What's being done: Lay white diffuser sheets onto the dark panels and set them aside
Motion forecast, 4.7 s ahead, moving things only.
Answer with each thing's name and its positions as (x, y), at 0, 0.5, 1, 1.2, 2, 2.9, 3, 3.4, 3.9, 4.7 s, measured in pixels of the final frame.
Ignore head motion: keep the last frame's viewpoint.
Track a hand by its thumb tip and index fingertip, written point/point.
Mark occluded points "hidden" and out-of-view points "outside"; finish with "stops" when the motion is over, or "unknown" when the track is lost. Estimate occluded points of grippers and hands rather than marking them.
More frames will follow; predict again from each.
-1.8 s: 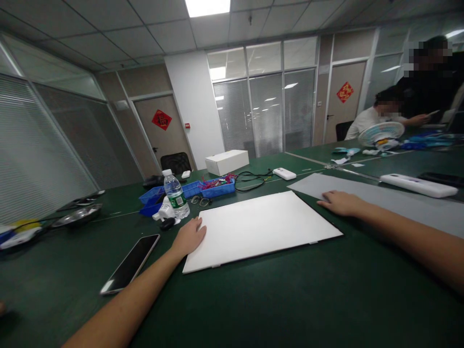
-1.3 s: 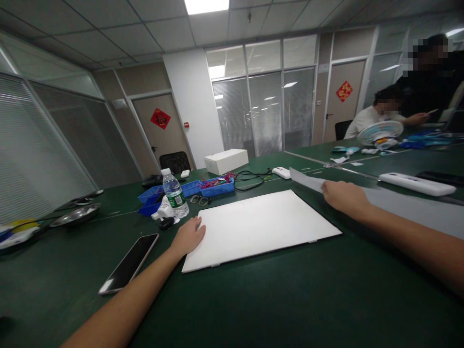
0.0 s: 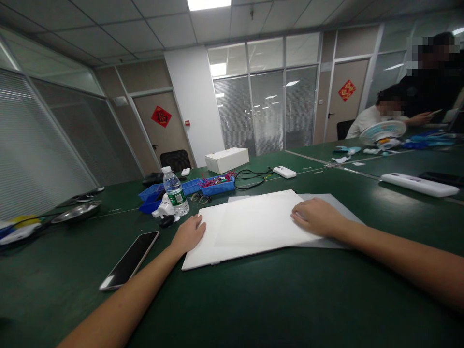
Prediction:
translucent white diffuser sheet: (284, 222) (273, 227) (265, 232) (264, 232) (257, 231) (256, 232) (256, 232) (256, 229) stops

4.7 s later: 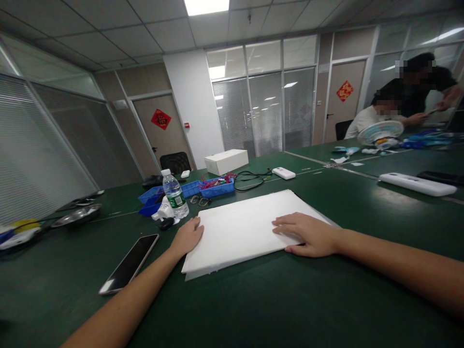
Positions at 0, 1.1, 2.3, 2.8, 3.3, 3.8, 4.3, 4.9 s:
left hand: (202, 226)/(203, 222) (205, 227)/(203, 219) (210, 275)/(225, 237) (210, 274)/(223, 235) (206, 214)/(201, 209) (203, 216)/(201, 215) (206, 226)/(203, 217) (208, 229)/(206, 219)
right hand: (290, 253)/(273, 231) (286, 252)/(272, 231) (288, 252)/(272, 232) (291, 252)/(274, 232) (293, 203)/(298, 195) (297, 203)/(299, 197) (291, 237)/(276, 218) (291, 252)/(276, 242)

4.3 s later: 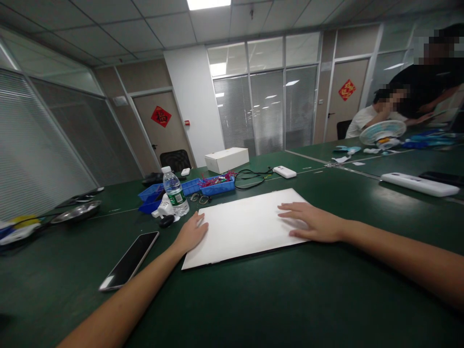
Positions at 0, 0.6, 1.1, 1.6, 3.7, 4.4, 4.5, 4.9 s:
dark glossy panel: hidden hidden (250, 249) (256, 237) (374, 179) (359, 178) (351, 176) (299, 210)
translucent white diffuser sheet: (255, 223) (257, 223) (257, 219) (256, 210) hidden hidden hidden (387, 201)
left hand: (207, 223)/(204, 215) (209, 227)/(207, 217) (198, 216)/(202, 216) (203, 226)/(204, 214) (203, 224)/(196, 211) (202, 224)/(196, 212) (202, 224)/(196, 212) (188, 211)/(194, 211)
right hand: (293, 236)/(279, 216) (294, 251)/(278, 241) (295, 250)/(284, 250) (304, 231)/(292, 228) (368, 152)/(397, 142) (356, 163)/(378, 156) (356, 164)/(373, 155) (311, 226)/(299, 220)

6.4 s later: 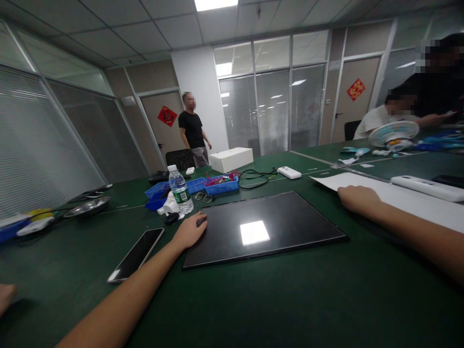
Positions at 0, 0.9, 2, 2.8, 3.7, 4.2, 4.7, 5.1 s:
translucent white diffuser sheet: (402, 202) (318, 215) (282, 229) (268, 228) (274, 226) (220, 243) stops
translucent white diffuser sheet: hidden (408, 209) (408, 209) (408, 209) (408, 209) (418, 208) (418, 205) (341, 212)
left hand: (206, 222)/(207, 215) (212, 225)/(210, 217) (217, 226)/(213, 215) (206, 222)/(208, 216) stops
right hand: (337, 200)/(341, 193) (288, 239)/(288, 239) (290, 228)/(287, 221) (297, 219)/(294, 208) (305, 208)/(304, 197) (339, 199)/(345, 201) (337, 193)/(340, 194) (297, 220)/(297, 222)

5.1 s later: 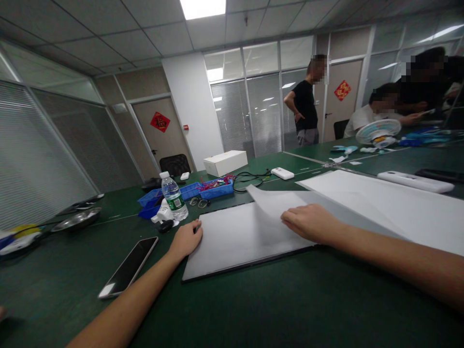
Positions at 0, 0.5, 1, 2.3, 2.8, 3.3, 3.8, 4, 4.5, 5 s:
translucent white diffuser sheet: (323, 213) (288, 222) (281, 223) (270, 230) (261, 232) (258, 232) (258, 232) (257, 231) (258, 231) (254, 233)
right hand: (287, 221)/(288, 223) (281, 251)/(275, 250) (290, 246)/(276, 255) (290, 214)/(298, 210) (288, 216)/(292, 209) (288, 219)/(289, 212) (288, 218)/(293, 208) (287, 218)/(293, 207) (287, 218)/(291, 205) (306, 204)/(312, 189)

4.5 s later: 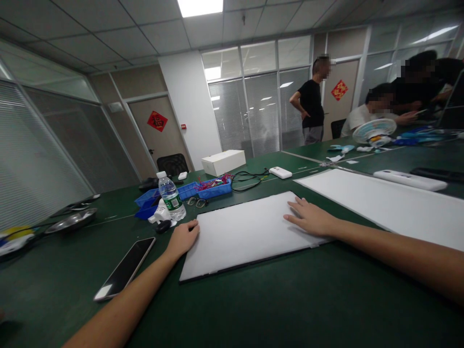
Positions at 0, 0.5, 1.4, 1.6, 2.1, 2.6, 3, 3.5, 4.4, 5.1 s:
translucent white diffuser sheet: (255, 231) (251, 233) (195, 250) (195, 250) (195, 250) (195, 250) (195, 250) hidden hidden hidden
translucent white diffuser sheet: (389, 203) (389, 203) (384, 201) (362, 203) (286, 220) (273, 224) (269, 225) (253, 231) stops
right hand: (285, 217)/(288, 204) (304, 203)/(310, 189) (321, 192)/(323, 192) (307, 196)/(301, 193) (279, 245)/(273, 242) (280, 253)/(269, 243) (292, 206)/(301, 203) (286, 212)/(292, 204) (291, 210)/(295, 204) (303, 199)/(310, 195)

